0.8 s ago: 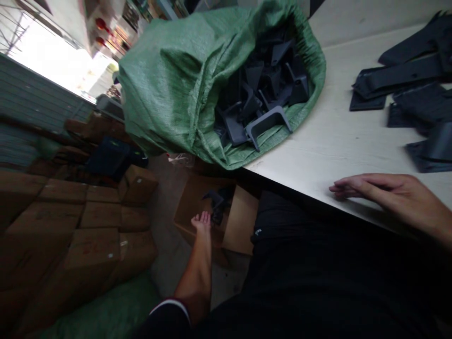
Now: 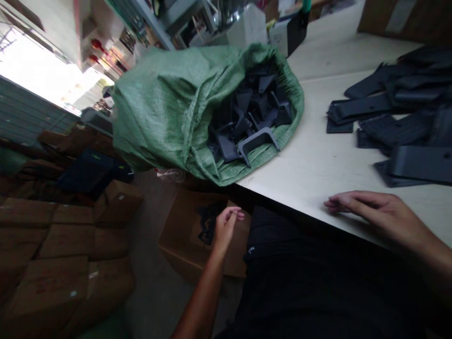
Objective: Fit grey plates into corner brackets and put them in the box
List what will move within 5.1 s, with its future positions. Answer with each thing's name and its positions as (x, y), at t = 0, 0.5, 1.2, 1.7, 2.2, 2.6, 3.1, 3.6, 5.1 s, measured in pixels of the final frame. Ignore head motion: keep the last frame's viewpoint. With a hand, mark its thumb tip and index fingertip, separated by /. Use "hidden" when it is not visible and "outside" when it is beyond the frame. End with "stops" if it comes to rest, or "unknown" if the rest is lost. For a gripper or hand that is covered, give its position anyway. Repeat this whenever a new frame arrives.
grey corner bracket: (258, 141) (258, 141) (266, 118) (267, 135) (301, 162) (336, 179) (286, 188) (285, 200) (277, 187)
grey plate with keyhole: (424, 163) (424, 163) (424, 163) (424, 163) (424, 163) (424, 163) (424, 163) outside (292, 188)
left hand: (239, 209)/(241, 209) (238, 141)/(232, 132) (261, 133)/(255, 134) (260, 144)/(254, 144) (281, 159)/(288, 158) (295, 166)/(293, 150) (277, 163)/(297, 169) (279, 178)/(305, 195) (265, 168)/(294, 170)
right hand: (340, 198)/(330, 201) (344, 202)/(331, 207) (345, 200)/(330, 209) (347, 200)/(332, 208) (360, 181)/(333, 184) (369, 197)/(350, 191) (349, 204)/(350, 176) (449, 157)/outside (289, 208)/(291, 184)

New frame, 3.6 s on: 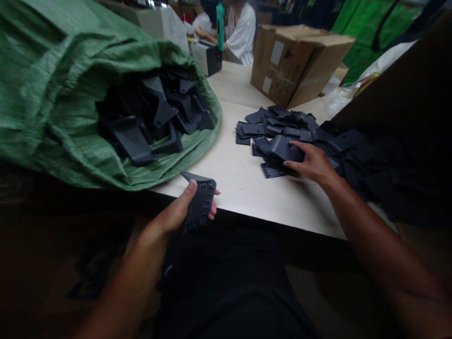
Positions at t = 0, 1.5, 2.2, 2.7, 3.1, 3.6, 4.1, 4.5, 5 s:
grey corner bracket: (199, 201) (190, 187) (188, 186) (193, 188) (195, 198) (197, 210) (195, 216) (193, 211) (197, 206)
grey plate with keyhole: (287, 150) (213, 193) (213, 196) (219, 213) (217, 215) (217, 228) (216, 232) (213, 225) (211, 220)
left hand: (192, 178)/(218, 194) (180, 170)/(210, 172) (184, 173)/(210, 173) (186, 166)/(205, 168) (194, 172)/(199, 180) (209, 180)/(197, 204) (211, 186)/(194, 206) (191, 173)/(189, 198) (187, 171)/(186, 198)
right hand: (285, 163)/(287, 144) (204, 209)/(207, 185) (203, 210)/(210, 183) (204, 199)/(208, 199) (198, 213)/(204, 208) (197, 227)/(206, 222) (195, 237)/(206, 228) (213, 205)/(213, 212) (208, 189)/(216, 204)

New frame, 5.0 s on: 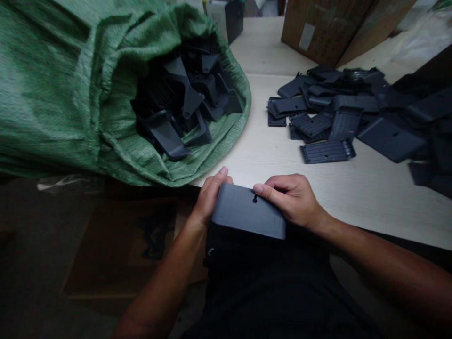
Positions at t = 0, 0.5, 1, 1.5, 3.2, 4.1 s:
grey corner bracket: (244, 206) (241, 183) (259, 160) (252, 172) (240, 135) (248, 149)
grey plate with keyhole: (249, 212) (246, 181) (259, 190) (261, 184) (245, 147) (253, 150)
left hand: (226, 165)/(226, 193) (228, 175)/(223, 188) (231, 159)/(249, 165) (251, 157)/(257, 162) (232, 122)/(239, 129) (237, 137)/(230, 153)
right hand: (253, 187)/(260, 201) (274, 144)/(275, 155) (265, 176)/(252, 174) (255, 186)/(252, 188) (242, 140)/(234, 137) (264, 127)/(265, 127)

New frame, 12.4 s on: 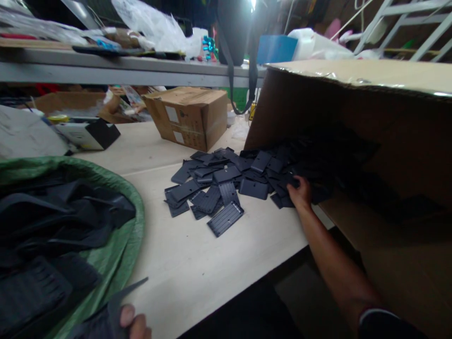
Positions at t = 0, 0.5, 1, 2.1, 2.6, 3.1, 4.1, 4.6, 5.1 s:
grey plate with keyhole: (290, 180) (265, 185) (261, 193) (201, 265) (170, 311) outside outside outside outside
right hand: (289, 182)/(293, 176) (266, 186)/(267, 185) (271, 200)/(263, 188) (205, 284)/(197, 255) outside/(169, 294) outside/(152, 329) outside outside outside

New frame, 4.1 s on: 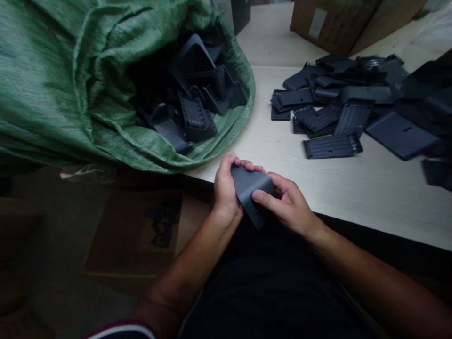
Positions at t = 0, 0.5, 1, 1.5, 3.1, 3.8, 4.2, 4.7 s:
grey corner bracket: (246, 184) (255, 193) (258, 195) (266, 183) (244, 176) (261, 194) (252, 167) (240, 169)
grey plate with keyhole: (258, 201) (266, 209) (264, 203) (273, 186) (252, 194) (267, 197) (255, 164) (238, 193)
left hand: (235, 153)/(236, 163) (257, 166)/(252, 185) (257, 171)/(238, 188) (252, 166)/(253, 179) (238, 153)/(244, 157) (251, 170)/(243, 187) (233, 164)/(232, 175) (235, 150)/(256, 161)
right hand: (252, 194)/(254, 191) (256, 208)/(262, 202) (266, 179)/(268, 193) (263, 154)/(277, 174) (257, 184)/(253, 186) (262, 173)/(267, 187) (270, 173)/(269, 181) (244, 198)/(243, 200)

